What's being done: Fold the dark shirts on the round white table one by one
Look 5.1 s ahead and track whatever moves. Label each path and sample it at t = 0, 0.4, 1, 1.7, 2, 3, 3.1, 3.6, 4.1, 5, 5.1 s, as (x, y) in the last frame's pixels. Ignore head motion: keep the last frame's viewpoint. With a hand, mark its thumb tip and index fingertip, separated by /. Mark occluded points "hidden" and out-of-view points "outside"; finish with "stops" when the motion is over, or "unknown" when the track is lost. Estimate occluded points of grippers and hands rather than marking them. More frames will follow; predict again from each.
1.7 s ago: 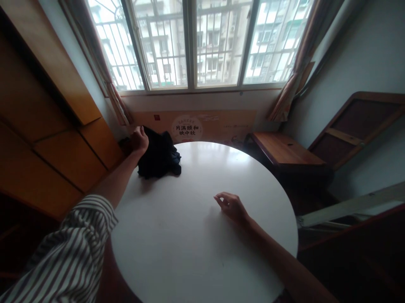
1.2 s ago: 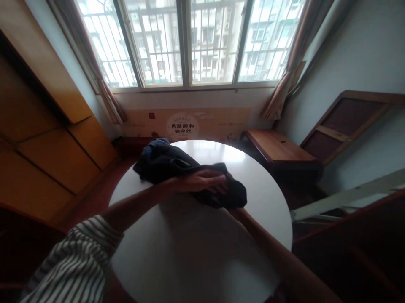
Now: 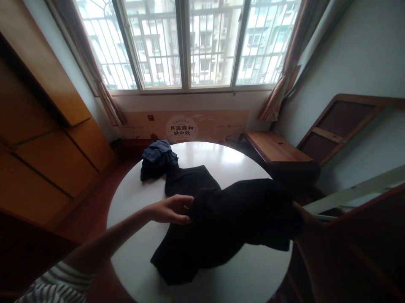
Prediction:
black polo shirt: (218, 221) (195, 190) (194, 201) (194, 214) (200, 204) (224, 231) (231, 222) (209, 190) (207, 191) (208, 217) (207, 216)
left hand: (190, 220)/(194, 213) (173, 152)/(175, 147) (208, 229)/(223, 229) (198, 194)/(208, 193) (201, 181)/(205, 164) (196, 249)/(204, 234) (200, 226)/(210, 206) (187, 169)/(185, 167) (175, 215)/(183, 212) (193, 190)/(194, 185) (199, 190)/(194, 180)

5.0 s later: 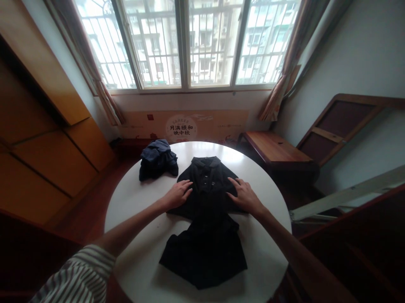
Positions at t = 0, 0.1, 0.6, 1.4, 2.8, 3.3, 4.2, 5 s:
black polo shirt: (207, 217) (207, 216) (212, 183) (230, 183) (234, 182) (229, 185) (214, 207) (214, 210)
left hand: (193, 190)/(193, 184) (198, 190)/(194, 179) (198, 170)/(195, 161) (192, 166)/(192, 164) (228, 208)/(229, 206) (224, 216)/(223, 211) (186, 207)/(189, 204) (185, 245)/(189, 216)
right hand: (227, 193)/(227, 182) (224, 191)/(222, 181) (240, 167)/(240, 163) (260, 202)/(256, 196) unknown

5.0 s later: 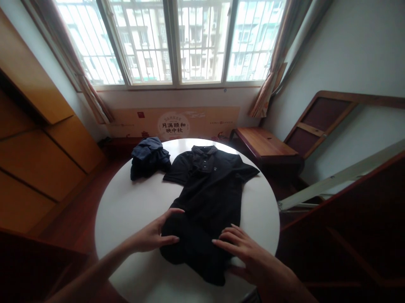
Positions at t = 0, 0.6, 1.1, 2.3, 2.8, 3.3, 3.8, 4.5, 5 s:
black polo shirt: (208, 205) (210, 212) (210, 212) (220, 201) (219, 201) (218, 198) (216, 201) (211, 204) (210, 202)
left hand: (179, 240)/(183, 212) (167, 231)/(171, 234) (192, 170)/(191, 164) (189, 165)/(191, 159) (188, 168)/(183, 166) (180, 148)/(184, 145) (178, 149)/(175, 151) (173, 156)/(171, 157) (183, 251)/(186, 231)
right hand: (234, 265)/(217, 242) (253, 239)/(247, 240) (204, 175)/(203, 166) (246, 171)/(245, 169) (183, 267)/(179, 232) (200, 237)/(187, 230) (203, 271)/(190, 258) (224, 264)/(214, 245) (241, 260)/(234, 248)

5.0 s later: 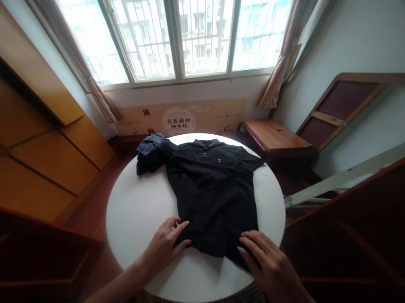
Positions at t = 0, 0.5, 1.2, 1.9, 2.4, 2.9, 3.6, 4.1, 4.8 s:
black polo shirt: (214, 195) (213, 194) (208, 194) (206, 200) stops
left hand: (186, 240)/(189, 222) (172, 231)/(177, 230) (139, 236)/(159, 234) (127, 258)/(134, 263) (192, 174)/(193, 175) (199, 152)/(196, 147) (199, 150)/(195, 145) (201, 163)/(201, 162) (159, 246)/(166, 241)
right hand: (242, 251)/(236, 239) (256, 253)/(234, 237) (276, 245)/(260, 237) (278, 258)/(265, 249) (219, 164)/(218, 160) (207, 150)/(208, 146) (207, 187)/(206, 176) (234, 269)/(225, 236) (267, 257)/(248, 242)

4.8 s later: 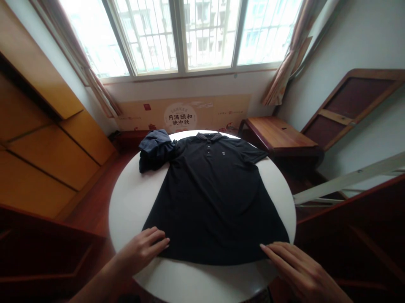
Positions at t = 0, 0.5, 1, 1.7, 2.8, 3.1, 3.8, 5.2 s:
black polo shirt: (214, 198) (214, 199) (215, 200) (213, 202) (208, 202) (206, 202) (208, 204) (211, 206)
left hand: (165, 249)/(172, 244) (170, 258)/(175, 245) (139, 241)/(157, 229) (128, 253)/(133, 256) (164, 141)/(166, 141) (165, 143)/(166, 142) (165, 142)/(167, 140) (192, 175)/(193, 167)
right hand: (281, 265)/(260, 248) (280, 264)/(265, 254) (284, 261)/(265, 253) (303, 267)/(284, 253) (191, 176)/(194, 175) (173, 198)/(178, 190) (152, 255)/(153, 251) (251, 146)/(254, 142)

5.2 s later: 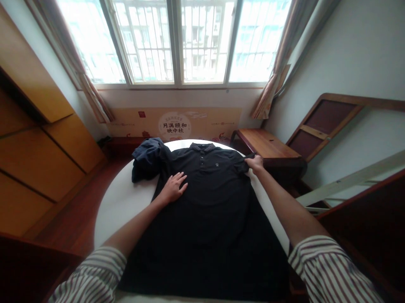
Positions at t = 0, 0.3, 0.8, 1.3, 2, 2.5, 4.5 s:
black polo shirt: (206, 217) (206, 217) (207, 212) (209, 210) (207, 207) (205, 208) (208, 210)
left hand: (187, 185)/(188, 176) (187, 185)/(188, 177) (188, 185)/(188, 177) (187, 185)/(187, 177) (188, 185)/(188, 176) (185, 183)/(187, 177) (182, 149)/(178, 146)
right hand: (244, 157)/(247, 153) (228, 160)/(230, 160) (225, 149)/(228, 150) (224, 149)/(224, 147) (214, 150)/(216, 146) (195, 209)/(190, 196) (208, 282)/(200, 269)

